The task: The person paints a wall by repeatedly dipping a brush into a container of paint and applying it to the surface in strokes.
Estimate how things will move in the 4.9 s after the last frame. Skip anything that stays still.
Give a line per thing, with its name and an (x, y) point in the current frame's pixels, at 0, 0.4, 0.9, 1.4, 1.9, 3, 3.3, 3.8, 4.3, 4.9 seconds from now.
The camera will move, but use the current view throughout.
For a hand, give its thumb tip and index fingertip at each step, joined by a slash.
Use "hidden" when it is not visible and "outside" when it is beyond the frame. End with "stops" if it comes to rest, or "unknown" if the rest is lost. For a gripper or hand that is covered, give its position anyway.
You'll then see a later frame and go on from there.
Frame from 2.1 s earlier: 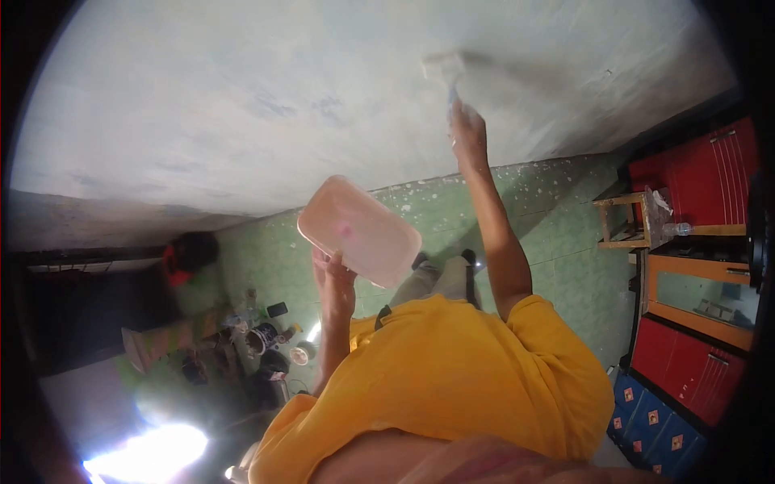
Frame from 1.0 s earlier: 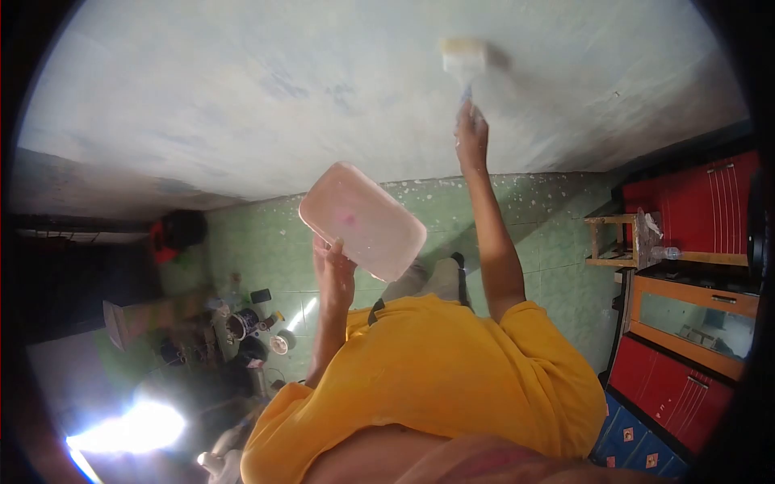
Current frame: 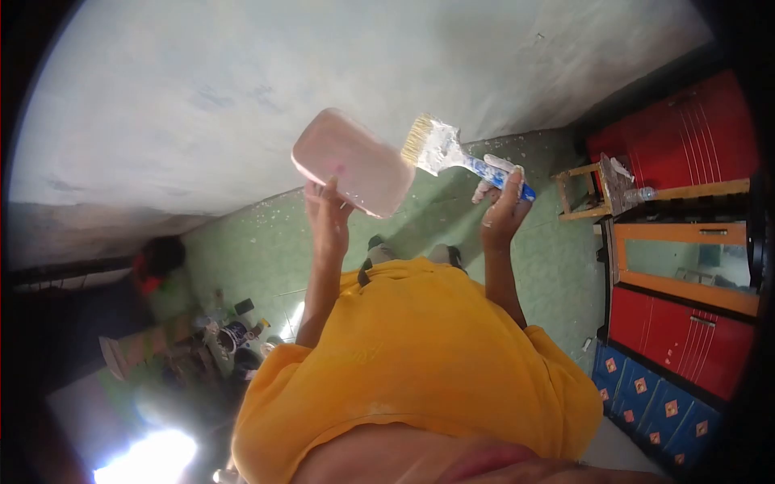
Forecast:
pink plastic container: (352, 162) (466, 161) (518, 177) (498, 175) (435, 163) (468, 148) (471, 178) (453, 222) (450, 222) (442, 217)
blue-handled paintbrush: (461, 159) (540, 190) (568, 193) (554, 179) (510, 169) (503, 135) (490, 115) (486, 120) (490, 118) (474, 142)
left hand: (330, 181)/(328, 166) (463, 187)/(425, 159) (530, 209)/(481, 179) (509, 208)/(457, 192) (474, 208)/(401, 189) (476, 163)/(445, 158) (479, 189)/(454, 189) (462, 242)/(451, 230) (456, 244)/(451, 228) (451, 235)/(440, 226)
right hand: (514, 171)/(490, 167) (561, 190)/(561, 188) (589, 186)/(585, 188) (590, 174)/(574, 176) (542, 161)/(538, 173) (504, 141)/(500, 145) (492, 118)/(489, 125) (485, 128)/(484, 128) (493, 121)/(488, 126) (475, 144)/(472, 150)

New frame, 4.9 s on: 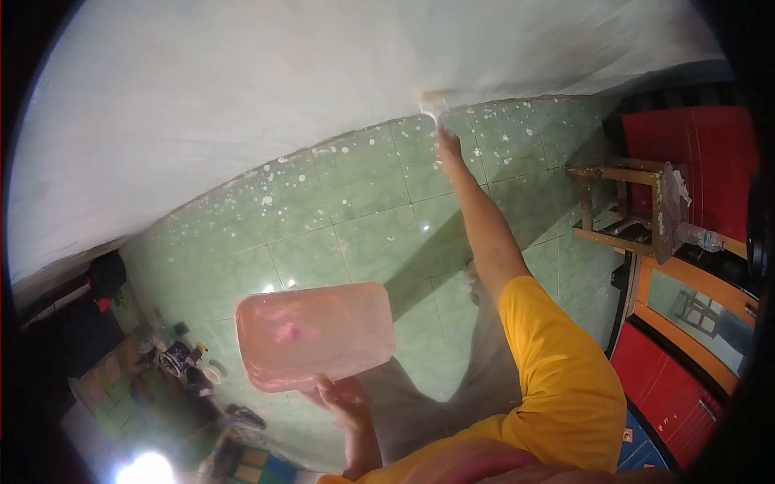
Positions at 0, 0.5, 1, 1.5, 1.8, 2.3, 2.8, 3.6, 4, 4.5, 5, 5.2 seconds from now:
pink plastic container: (315, 335) (313, 381) (342, 329) (349, 339) (347, 265) (396, 238) (414, 262) (355, 240) (309, 259) (345, 247) (341, 258) (333, 247)
blue-handled paintbrush: (436, 117) (503, 7) (438, 117) (478, 65) (587, 126) (537, 308) (517, 297) (510, 268) (501, 239) (442, 130) (456, 95) (444, 101)
left hand: (331, 378)/(302, 367) (320, 435)/(287, 418) (361, 363)/(334, 356) (364, 387)/(337, 385) (335, 341)/(290, 291) (408, 304)/(329, 247) (443, 328)/(352, 277) (368, 299)/(304, 259) (321, 309)/(268, 272) (350, 286)/(311, 267) (331, 294)/(308, 266) (321, 280)/(300, 257)
right hand: (439, 121)/(433, 131) (515, 47)/(490, 55) (441, 124)/(434, 135) (488, 85)/(475, 99) (616, 197)/(593, 176) (585, 321)/(580, 305) (554, 304)/(552, 296) (557, 286)/(539, 271) (545, 260)/(529, 247) (442, 138)/(441, 144) (462, 114)/(456, 119) (447, 118)/(445, 125)

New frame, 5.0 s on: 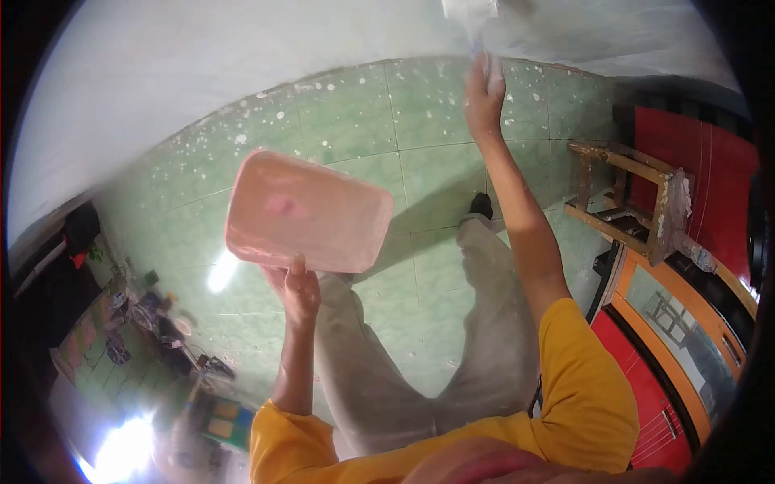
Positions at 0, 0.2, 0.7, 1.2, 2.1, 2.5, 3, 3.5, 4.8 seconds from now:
pink plastic container: (309, 213) (302, 196) (273, 156) (188, 276) (140, 358) (144, 336) (117, 401) (112, 387) hidden
blue-handled paintbrush: (475, 33) (454, 44) (439, 64) hidden hidden (445, 13) hidden outside hidden
left hand: (294, 259)/(269, 221) (284, 238)/(262, 207) (276, 207)/(251, 193) (170, 351)/(152, 280) (144, 417)/(118, 348) (147, 395)/(126, 333) (147, 454)/(97, 401) (130, 444)/(100, 382) unknown
right hand: (479, 55)/(470, 61) (454, 62)/(450, 69) (442, 65)/(434, 75) outside unknown

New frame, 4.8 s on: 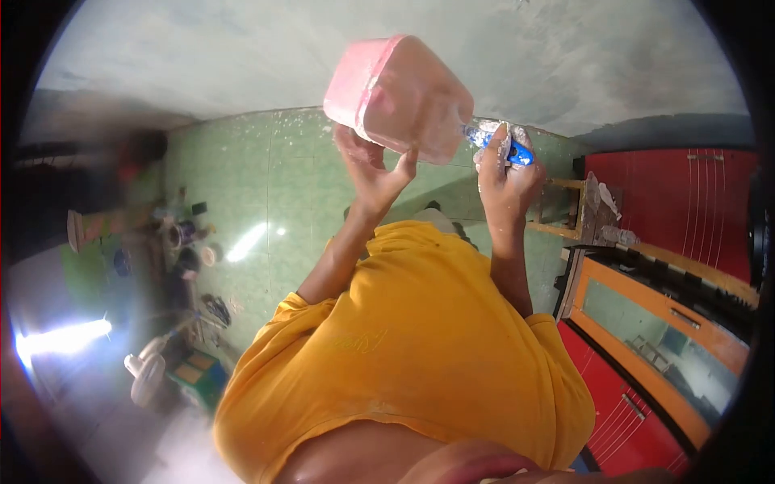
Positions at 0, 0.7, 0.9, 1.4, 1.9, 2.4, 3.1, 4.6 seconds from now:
pink plastic container: (397, 98) (436, 95) (414, 82) (303, 90) (328, 128) (340, 142) (349, 138) (318, 133)
blue-handled paintbrush: (467, 131) (524, 128) (520, 124) (453, 103) (433, 97) (443, 60) (436, 91) (441, 36)
left hand: (413, 145)/(354, 106) (454, 137)/(395, 106) (426, 116)/(371, 94) (297, 119)/(271, 101) (323, 137)/(303, 132) (336, 151)/(317, 147) (346, 146)/(328, 141) (309, 150)/(293, 136)
right hand: (494, 132)/(494, 142) (567, 129)/(550, 135) (571, 134)/(549, 131) (489, 122)/(474, 115) (431, 99)/(430, 104) (443, 69)/(440, 68) (435, 93)/(430, 98) (440, 48)/(433, 55)

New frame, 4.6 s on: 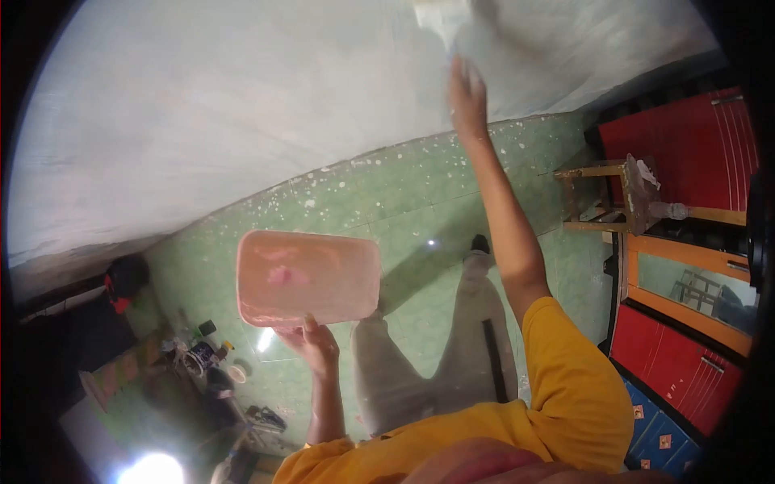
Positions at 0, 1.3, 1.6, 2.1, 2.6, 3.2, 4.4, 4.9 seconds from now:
pink plastic container: (308, 278) (338, 230) (345, 223) (346, 226) (343, 222) (349, 223) (266, 308) outside
blue-handled paintbrush: (449, 39) (428, 137) (429, 137) (436, 121) (436, 136) (439, 136) (633, 253) hidden
left hand: (307, 314)/(272, 301) (342, 253)/(340, 244) (347, 248)/(347, 234) (349, 249)/(348, 237) (347, 247)/(345, 234) (355, 247)/(352, 235) (251, 396)/(214, 291) outside
right hand: (457, 61)/(444, 76) (428, 145)/(425, 154) (430, 137)/(426, 150) (435, 129)/(431, 133) (438, 138)/(433, 150) (441, 144)/(438, 152) (693, 301)/(669, 274) unknown

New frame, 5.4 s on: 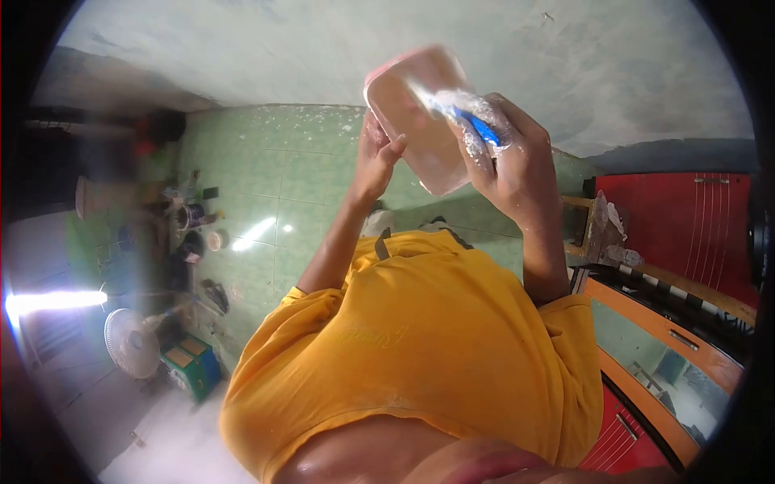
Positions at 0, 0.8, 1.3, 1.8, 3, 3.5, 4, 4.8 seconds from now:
pink plastic container: (420, 119) (310, 97) (269, 81) (299, 94) (389, 98) (373, 133) (367, 138) (360, 126)
blue-handled paintbrush: (451, 108) (309, 97) (343, 115) (378, 121) (497, 90) (445, 116) (454, 88) (448, 102)
left hand: (408, 135)/(397, 95) (279, 118)/(288, 77) (266, 116)/(246, 83) (310, 144)/(273, 112) (387, 115)/(358, 111) (372, 138)/(358, 137) (363, 145)/(352, 141) (356, 138)/(346, 126)
right hand: (463, 128)/(464, 108) (336, 116)/(324, 92) (380, 109)/(380, 115) (427, 123)/(421, 125) (511, 106)/(509, 107) (446, 115)/(444, 121) (453, 95)/(453, 96) (449, 103)/(444, 108)

